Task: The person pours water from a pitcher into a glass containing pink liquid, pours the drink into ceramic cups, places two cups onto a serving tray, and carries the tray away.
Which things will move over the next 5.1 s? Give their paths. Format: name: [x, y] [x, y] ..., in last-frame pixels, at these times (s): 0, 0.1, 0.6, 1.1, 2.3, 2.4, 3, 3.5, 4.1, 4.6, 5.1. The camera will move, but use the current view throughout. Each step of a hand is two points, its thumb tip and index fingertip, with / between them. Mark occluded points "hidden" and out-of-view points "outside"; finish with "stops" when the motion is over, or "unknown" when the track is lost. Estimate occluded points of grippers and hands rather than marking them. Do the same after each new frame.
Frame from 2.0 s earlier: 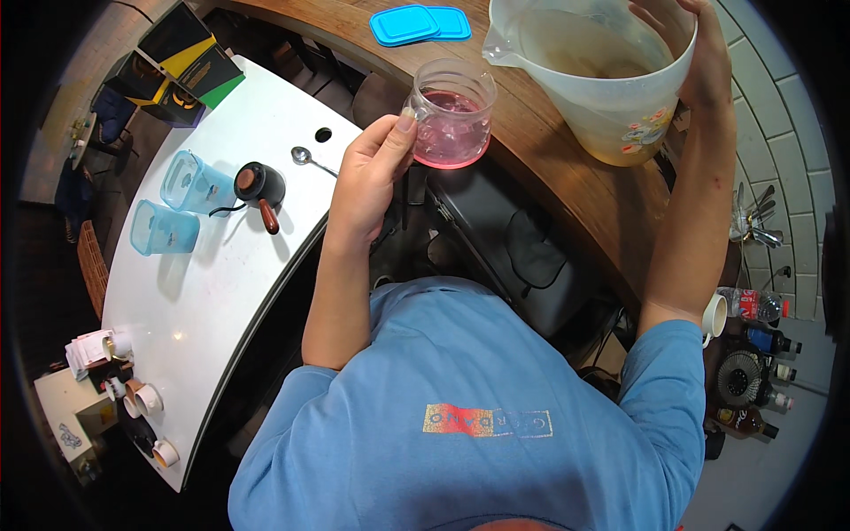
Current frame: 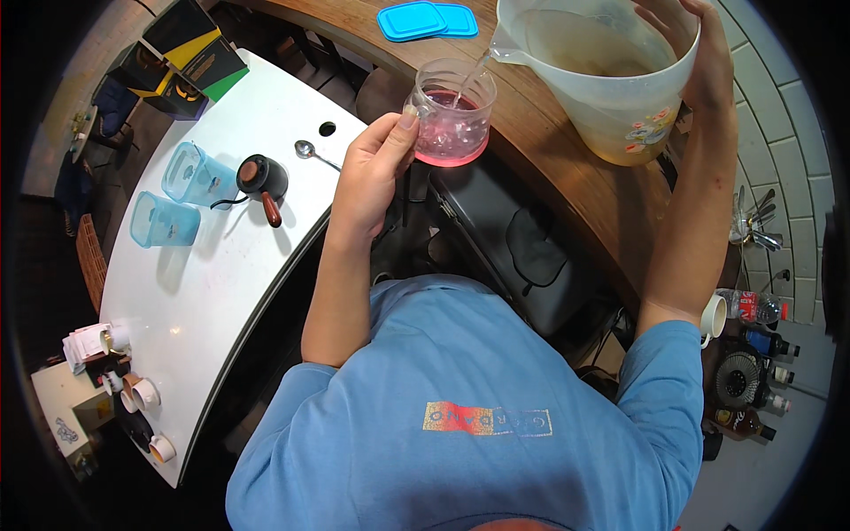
glass server jug with handle: [453, 113] [452, 112] [458, 110] [456, 106] [437, 113] [415, 117] [250, 259] [206, 294] [194, 300] stops
large translucent plastic pitcher: [603, 70] [602, 70] [608, 73] [658, 97] [660, 135] [660, 135] [660, 135] [660, 135] [660, 135] hidden hidden
left hand: [408, 110]/[429, 134] [406, 110]/[426, 133] [413, 104]/[425, 131] [413, 102]/[421, 135] [387, 120]/[398, 149] [367, 134]/[382, 160] [223, 316]/[248, 328] [193, 334]/[206, 334] [189, 329]/[200, 332] [191, 326]/[203, 322] [182, 381]/[193, 375]
right hand: outside outside outside [750, 70]/[708, 26] [743, 238]/[749, 213] [690, 220]/[715, 199] [309, 241]/[291, 201] [225, 316]/[193, 257] [207, 308]/[172, 279] [207, 303]/[174, 279] [199, 325]/[168, 275]

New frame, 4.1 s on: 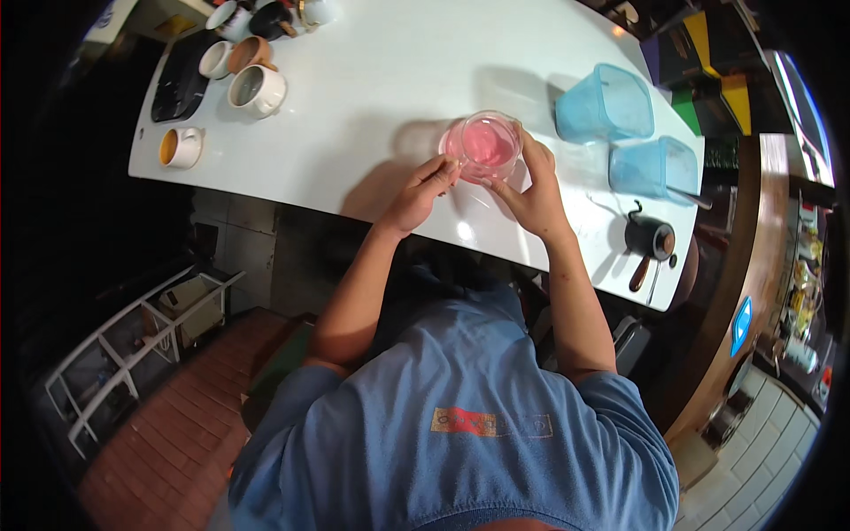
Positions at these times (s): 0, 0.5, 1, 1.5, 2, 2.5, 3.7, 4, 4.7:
glass server jug with handle: [482, 147] [473, 139] [474, 138] [497, 123] [498, 122] [488, 112] [517, 126] [518, 130] [494, 109]
left hand: [453, 161]/[453, 179] [456, 162]/[463, 173] [367, 178]/[376, 182] [366, 178]/[377, 181] [352, 172]/[367, 177] [331, 195]/[341, 194] [333, 187]/[343, 188] [347, 196]/[357, 197] [236, 71]/[233, 78]
right hand: [488, 179]/[516, 118] [488, 170]/[500, 107] [462, 174]/[519, 108] [555, 146]/[565, 140] [524, 119]/[530, 103] [525, 85]/[502, 87] [553, 96]/[527, 93] [554, 98]/[530, 94] [537, 75]/[514, 77]

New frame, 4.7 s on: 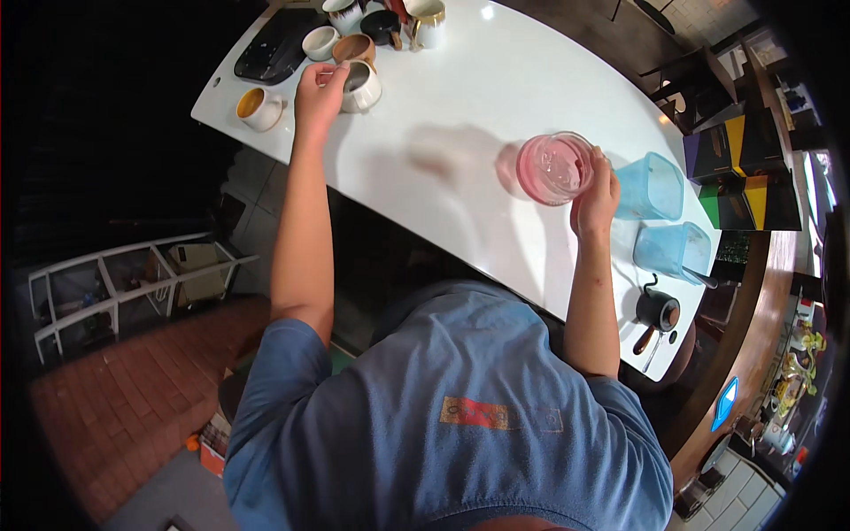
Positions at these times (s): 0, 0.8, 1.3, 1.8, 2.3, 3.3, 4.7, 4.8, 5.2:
glass server jug with handle: [555, 169] [554, 162] [566, 157] [585, 181] [578, 224] [567, 225] [564, 219] [563, 215] [560, 211]
brown ceramic cup: [353, 50] [366, 52] [363, 42] [403, 16] [493, 136] [502, 169] [507, 178] [506, 176] [501, 170]
left hand: [345, 58]/[336, 64] [381, 58]/[348, 40] [382, 45]/[348, 32] [434, 25]/outside [504, 157]/[494, 107] [500, 192]/[519, 146] [482, 188]/[478, 180] [482, 186]/[479, 178] [477, 183]/[468, 176]
right hand: [599, 148]/[578, 145] [599, 150]/[582, 141] [618, 146]/[597, 132] [626, 171]/[609, 159] [618, 210]/[599, 197] [605, 211]/[589, 207] [608, 221]/[593, 201] [599, 220]/[588, 198] [585, 215]/[584, 188]

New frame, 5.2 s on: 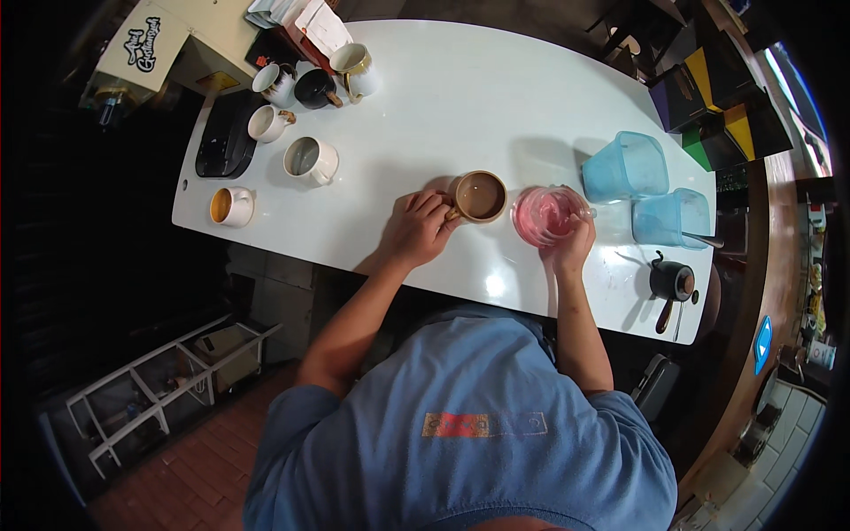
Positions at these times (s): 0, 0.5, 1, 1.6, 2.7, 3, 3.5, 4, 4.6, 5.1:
glass server jug with handle: [549, 216] [565, 185] [536, 160] [523, 150] stops
right hand: [574, 214]/[565, 185] [599, 174]/[582, 154] [557, 144]/[542, 130] [540, 137]/[531, 121] [531, 134]/[526, 121] [528, 137]/[516, 119] [527, 137]/[521, 123] [533, 140]/[523, 123] [538, 138]/[528, 122] [532, 142]/[526, 123]

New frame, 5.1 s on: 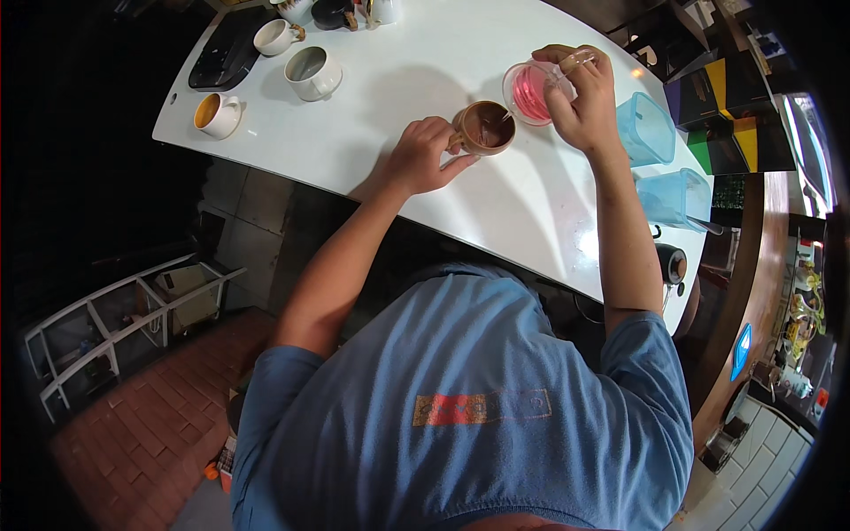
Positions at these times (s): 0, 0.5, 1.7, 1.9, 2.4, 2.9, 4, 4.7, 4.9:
right hand: [553, 82]/[550, 64] [547, 79]/[543, 61] [538, 85]/[539, 71] [540, 85]/[543, 71] [536, 90]/[531, 66] stops

